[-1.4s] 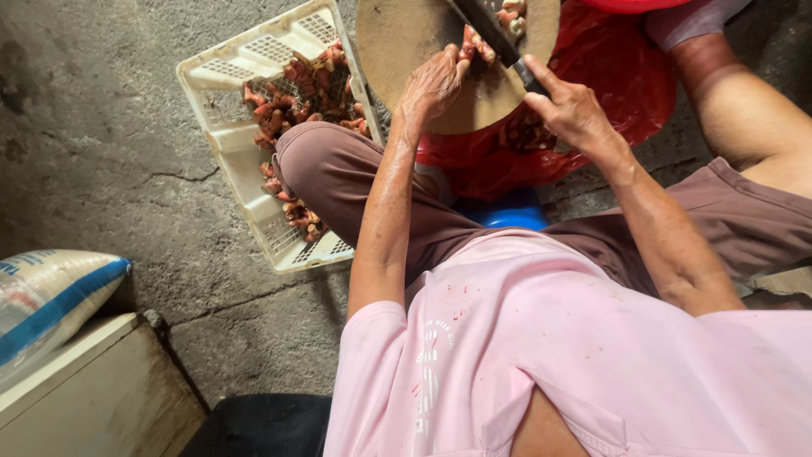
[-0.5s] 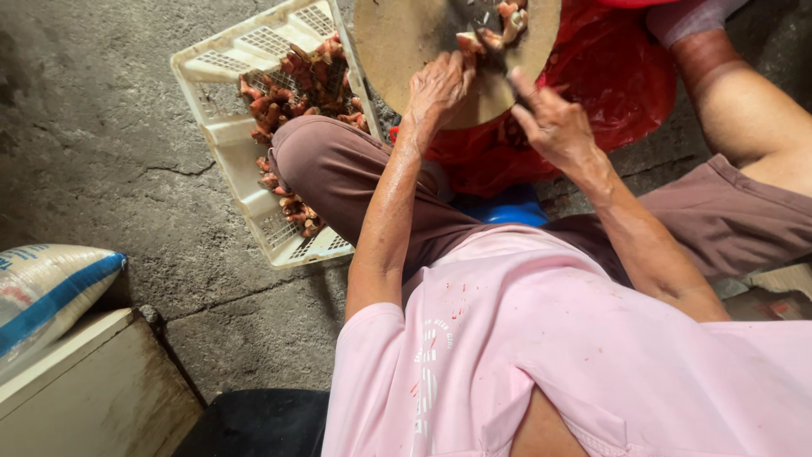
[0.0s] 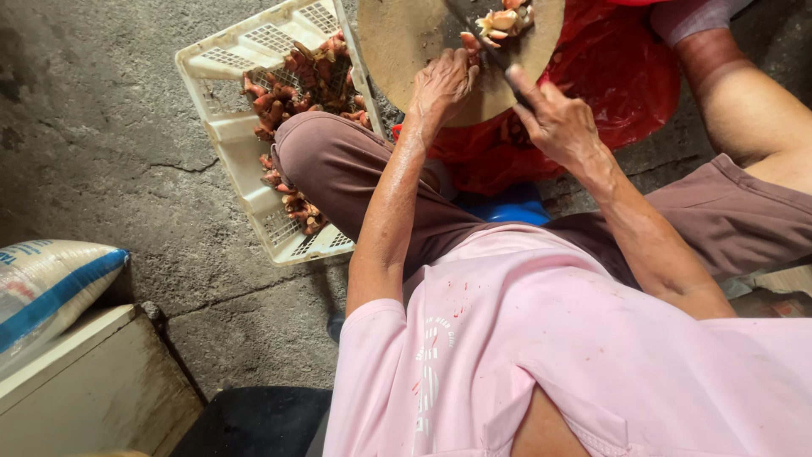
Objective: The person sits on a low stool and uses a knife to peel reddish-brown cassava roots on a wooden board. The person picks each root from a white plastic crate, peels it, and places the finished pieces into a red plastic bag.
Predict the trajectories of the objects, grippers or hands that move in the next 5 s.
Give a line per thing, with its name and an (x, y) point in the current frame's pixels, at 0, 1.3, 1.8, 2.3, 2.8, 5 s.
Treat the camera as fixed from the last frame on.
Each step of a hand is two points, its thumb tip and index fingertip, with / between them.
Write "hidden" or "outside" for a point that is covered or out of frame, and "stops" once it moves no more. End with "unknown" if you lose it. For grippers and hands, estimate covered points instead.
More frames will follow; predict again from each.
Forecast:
black-handled knife: (486, 48) (469, 40) (472, 46) (482, 90) outside (537, 34)
small reddish root piece: (471, 46) (462, 54) (459, 56) (477, 71) hidden hidden
left hand: (481, 61)/(466, 57) (456, 56)/(445, 53) (458, 57)/(445, 57) (406, 51)/(409, 49) (258, 146)/(263, 143) (228, 123)/(205, 93)
right hand: (518, 110)/(515, 69) (501, 111)/(503, 68) (501, 116)/(503, 75) (523, 153)/(519, 116) (670, 58)/(697, 9) (571, 97)/(577, 60)

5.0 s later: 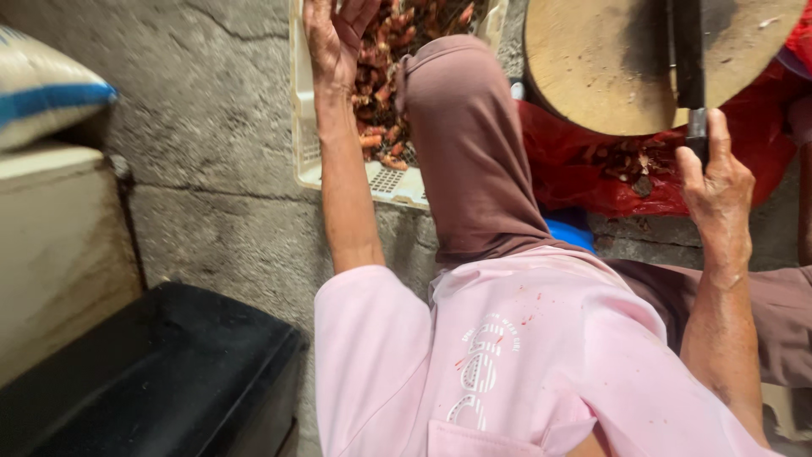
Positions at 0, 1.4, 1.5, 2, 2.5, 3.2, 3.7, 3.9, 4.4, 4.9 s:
black-handled knife: (690, 70) (655, 77) (665, 93) (741, 184) (721, 155) (678, 102) (660, 92) (659, 89) (666, 93) (650, 105)
knobby reddish root: hidden (608, 77) (608, 78) (634, 44) (643, 70) (611, 74) (601, 66) (605, 70) (613, 64) (615, 55)
left hand: (333, 6)/outside (603, 84)/(608, 67) (600, 86)/(594, 66) (620, 35)/(634, 19) (626, 72)/(645, 38) (575, 90)/(572, 79) (574, 98)/(569, 79) (576, 99)/(572, 81) (582, 96)/(577, 87) (621, 63)/(610, 24)
right hand: (684, 151)/(715, 118) (638, 141)/(679, 102) (648, 161)/(691, 121) (700, 239)/(746, 211) (687, 209)/(735, 179) (650, 152)/(695, 117) (638, 155)/(682, 117) (634, 146)/(676, 108) (645, 156)/(688, 118) (636, 174)/(670, 135)

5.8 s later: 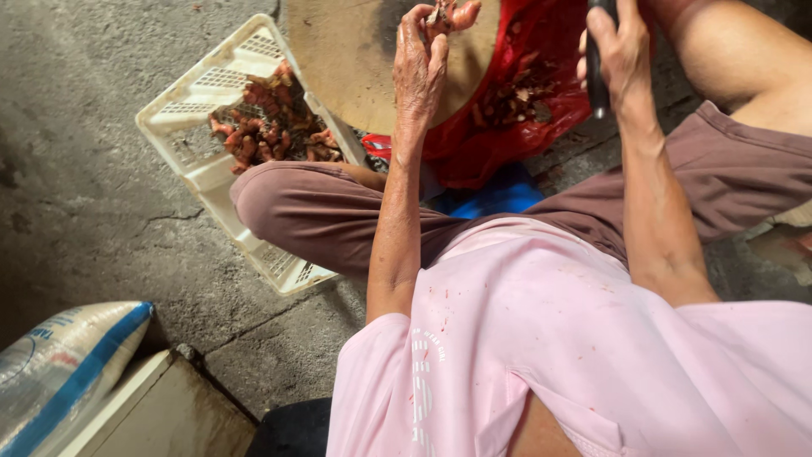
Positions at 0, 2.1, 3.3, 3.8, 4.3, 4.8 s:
black-handled knife: (599, 15) outside (458, 45) (450, 38) (462, 33) (446, 45)
knobby reddish root: (449, 16) (421, 48) (431, 41) (440, 52) (432, 47) (426, 61)
right hand: (596, 10)/outside (637, 79)/(672, 25) (495, 106)/(489, 60) (489, 84)/(480, 40) (491, 84)/(488, 35) (485, 92)/(472, 54)

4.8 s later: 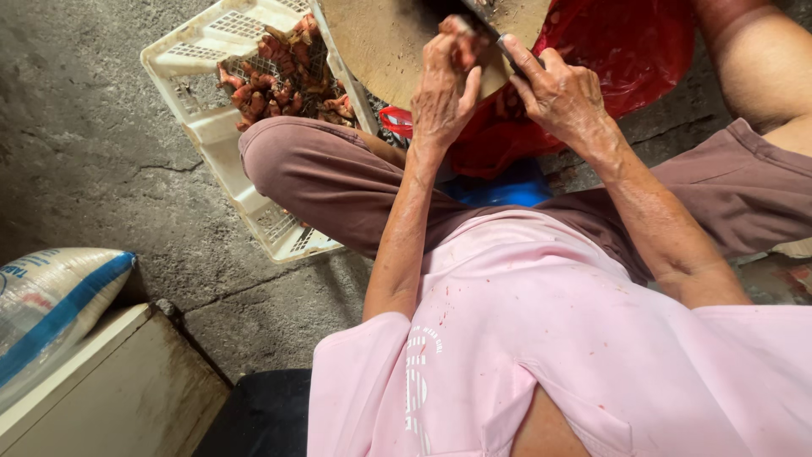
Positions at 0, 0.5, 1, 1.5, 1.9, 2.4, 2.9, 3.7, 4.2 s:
black-handled knife: (482, 25) (555, 18) (610, 48) (509, 43) (518, 25) (507, 25) (487, 17) (497, 10) (486, 18)
knobby reddish root: (461, 39) (448, 37) (437, 35) (448, 40) (441, 16) (447, 29) (452, 25) (461, 21) (460, 22)
left hand: (472, 68)/(454, 38) (442, 45)/(429, 19) unknown
right hand: (514, 81)/(508, 38) (570, 83)/(586, 30) (604, 110)/(627, 61) (536, 108)/(549, 57) (540, 89)/(552, 39) (524, 86)/(538, 36) (516, 73)/(516, 24) (525, 64)/(526, 14) (513, 74)/(511, 27)

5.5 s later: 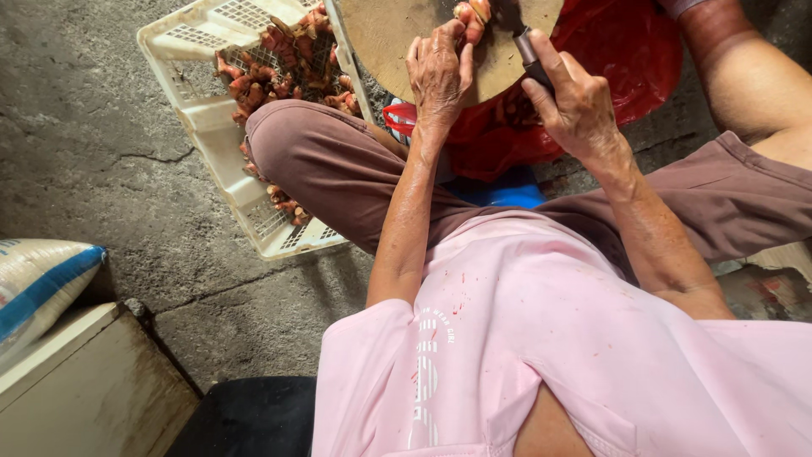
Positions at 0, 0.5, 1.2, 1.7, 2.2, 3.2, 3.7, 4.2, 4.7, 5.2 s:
black-handled knife: (513, 20) (502, 21) (497, 30) (480, 37) (486, 34) outside outside outside outside (544, 30)
large branched reddish root: hidden hidden hidden hidden hidden hidden (288, 173) (299, 180) (281, 172) (437, 26)
left hand: (469, 42)/(457, 20) (469, 43)/(461, 25) (466, 46)/(459, 30) (464, 42)/(457, 28) (458, 38)/(451, 23) (250, 123)/(253, 120) (303, 172)/(302, 169) (334, 148)/(317, 148) (299, 173)/(317, 182) (400, 61)/(390, 43)
right hand: (527, 84)/(537, 36) (522, 83)/(530, 36) (515, 94)/(521, 49) (510, 98)/(511, 55) (508, 97)/(512, 52) (658, 52)/(687, 2) (632, 49)/outside (661, 68)/(675, 17) (631, 66)/(638, 17) (549, 76)/(566, 31)

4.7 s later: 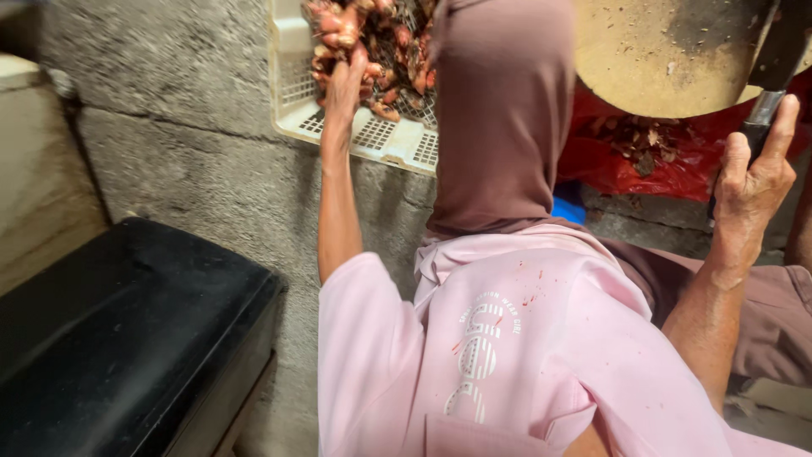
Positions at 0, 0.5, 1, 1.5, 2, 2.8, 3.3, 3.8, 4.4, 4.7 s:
black-handled knife: (780, 53) (711, 67) (685, 39) (702, 55) (700, 69) (665, 43) (693, 58) (690, 56) (638, 40) (695, 74)
large branched reddish root: (337, 32) outside (627, 9) (621, 8) outside (618, 42) (600, 41) (605, 4) (600, 15) outside
left hand: (361, 48)/(368, 67) (584, 5)/outside (579, 15)/(574, 3) (581, 15)/(571, 1) outside (613, 98)/(638, 48) (582, 18)/outside (590, 17)/(567, 46) (584, 35)/(562, 63) outside
right hand: (740, 152)/(787, 113) (676, 116)/(728, 83) (649, 107)/(699, 65) (662, 122)/(716, 86) (655, 135)/(712, 103) (623, 123)/(669, 84) (652, 119)/(705, 83) (640, 130)/(698, 94) (599, 122)/(645, 85) (655, 145)/(712, 109)

